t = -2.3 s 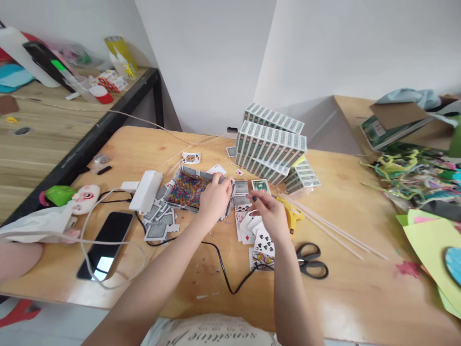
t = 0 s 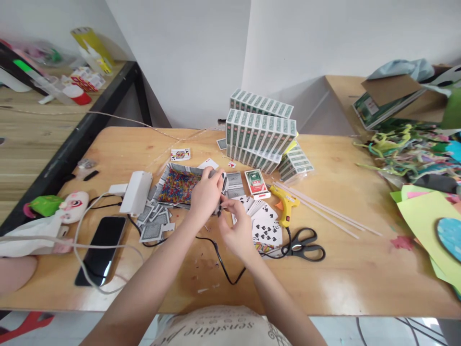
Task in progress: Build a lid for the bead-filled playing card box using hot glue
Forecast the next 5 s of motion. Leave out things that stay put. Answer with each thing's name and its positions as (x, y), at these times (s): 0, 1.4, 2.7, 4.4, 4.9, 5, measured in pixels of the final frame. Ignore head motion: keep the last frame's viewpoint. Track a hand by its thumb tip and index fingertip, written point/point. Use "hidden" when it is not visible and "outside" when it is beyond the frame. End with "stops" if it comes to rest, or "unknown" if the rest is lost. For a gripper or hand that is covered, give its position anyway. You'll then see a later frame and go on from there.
bead-filled playing card box: (186, 186) (184, 188) (214, 202) (198, 217) (200, 208) (200, 208)
left hand: (220, 180)/(223, 171) (222, 180)/(224, 171) (203, 178)/(210, 183) (222, 195)/(226, 187) unknown
right hand: (223, 216)/(221, 207) (227, 199)/(223, 177) (243, 209)/(239, 190) (232, 201)/(248, 181) (237, 196)/(251, 182) (238, 196)/(254, 182)

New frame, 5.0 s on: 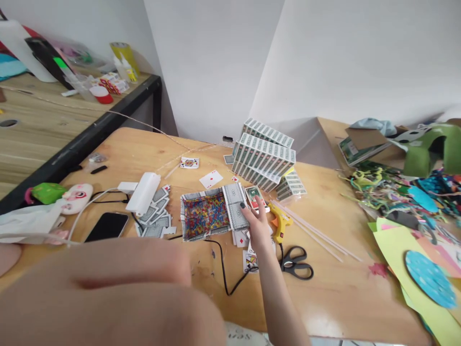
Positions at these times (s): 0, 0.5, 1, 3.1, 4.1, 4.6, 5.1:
bead-filled playing card box: (207, 214) (216, 215) (209, 240) (206, 194) (212, 198) (209, 210) (209, 210)
playing card lid panel: hidden hidden hidden (237, 197) (258, 186) (224, 183) (231, 198)
right hand: (245, 207)/(256, 197) (250, 207)/(256, 194) (258, 204)/(253, 195) (299, 235)/(299, 218) (271, 195)/(275, 200) (241, 209)/(240, 208) (234, 218)/(236, 217)

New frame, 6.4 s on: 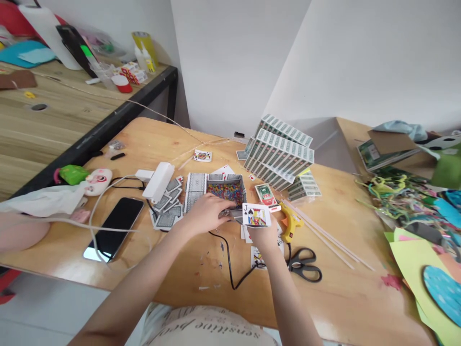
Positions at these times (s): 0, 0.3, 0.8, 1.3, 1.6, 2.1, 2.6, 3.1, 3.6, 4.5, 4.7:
bead-filled playing card box: (222, 190) (221, 191) (215, 190) (215, 190) (215, 190) (215, 190) (217, 188) (216, 190) (217, 190) (215, 204) (217, 205)
playing card lid panel: (254, 215) (250, 208) (243, 194) (237, 191) (238, 191) (235, 189) (235, 188) (234, 185) (234, 184) (232, 181) (233, 180)
left hand: (229, 217)/(235, 209) (229, 212)/(232, 211) (230, 209)/(229, 210) (233, 203)/(229, 205) (233, 202)/(229, 205) (233, 201)/(227, 203) (232, 209)/(225, 214) (225, 203)/(223, 210) (227, 206)/(224, 214) (216, 175)/(218, 178) (215, 175)/(217, 177)
right hand: (252, 218)/(247, 214) (255, 214)/(247, 212) (246, 207)/(245, 210) (252, 205)/(249, 199) (251, 211)/(246, 206) (246, 208)/(246, 206) (248, 210)/(243, 206) (246, 202)/(244, 203) (247, 203)/(245, 200) (239, 197)/(248, 187) (242, 195)/(248, 184)

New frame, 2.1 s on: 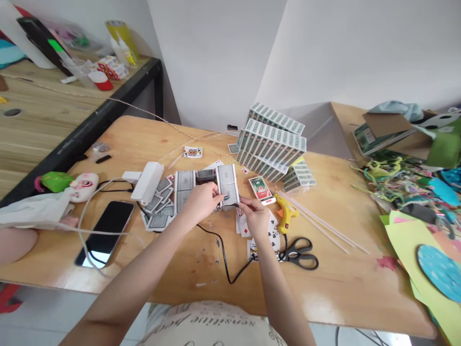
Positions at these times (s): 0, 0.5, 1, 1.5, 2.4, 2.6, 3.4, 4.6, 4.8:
bead-filled playing card box: (204, 186) (205, 186) (205, 187) (206, 188) (206, 202) (207, 203) (209, 204) (221, 214) (223, 215)
playing card lid panel: (228, 185) (227, 183) (226, 180) (226, 180) (224, 175) (225, 175) (220, 177) (230, 176) (232, 176)
left hand: (225, 197)/(220, 199) (224, 205)/(218, 210) (217, 199)/(216, 206) (219, 203)/(217, 211) (206, 171)/(210, 174) (205, 171)/(208, 173) (200, 179)/(207, 174) (230, 198)/(219, 165) (230, 198)/(223, 166)
right hand: (239, 203)/(239, 201) (241, 205)/(236, 201) (239, 197)/(237, 198) (239, 198)/(238, 195) (231, 192)/(241, 181) (234, 190)/(240, 178) (235, 189)/(235, 173) unknown

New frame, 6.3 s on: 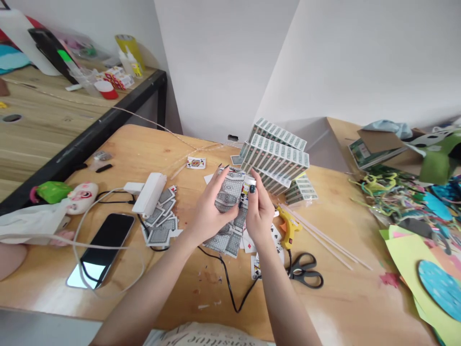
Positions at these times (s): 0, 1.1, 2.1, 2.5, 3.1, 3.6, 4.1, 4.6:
bead-filled playing card box: (228, 221) (231, 223) (231, 224) (230, 224) (228, 225) (217, 226) stops
playing card lid panel: (238, 185) (245, 193) (244, 194) (242, 193) (241, 195) (224, 186) (225, 197) (225, 195)
right hand: (253, 192)/(253, 172) (257, 213)/(257, 184) (257, 214)/(255, 185) (253, 212)/(263, 189) (250, 215)/(260, 189) (232, 210)/(243, 179) (245, 218)/(253, 186) (240, 207)/(243, 189)

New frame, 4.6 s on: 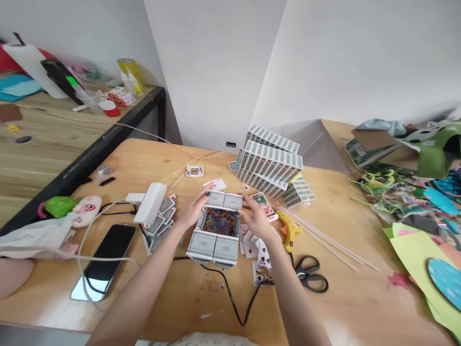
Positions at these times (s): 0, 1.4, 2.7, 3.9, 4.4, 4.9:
yellow hot glue gun: (290, 229) (290, 229) (290, 229) (293, 223) (311, 225) (294, 216)
left hand: (210, 195)/(214, 185) (223, 210)/(229, 193) (224, 212)/(229, 194) (222, 208)/(231, 194) (220, 199)/(229, 194) (210, 199)/(221, 189)
right hand: (239, 211)/(240, 194) (236, 211)/(233, 195) (230, 212)/(228, 194) (279, 224)/(296, 231) (293, 227)/(300, 231) (268, 219)/(276, 227)

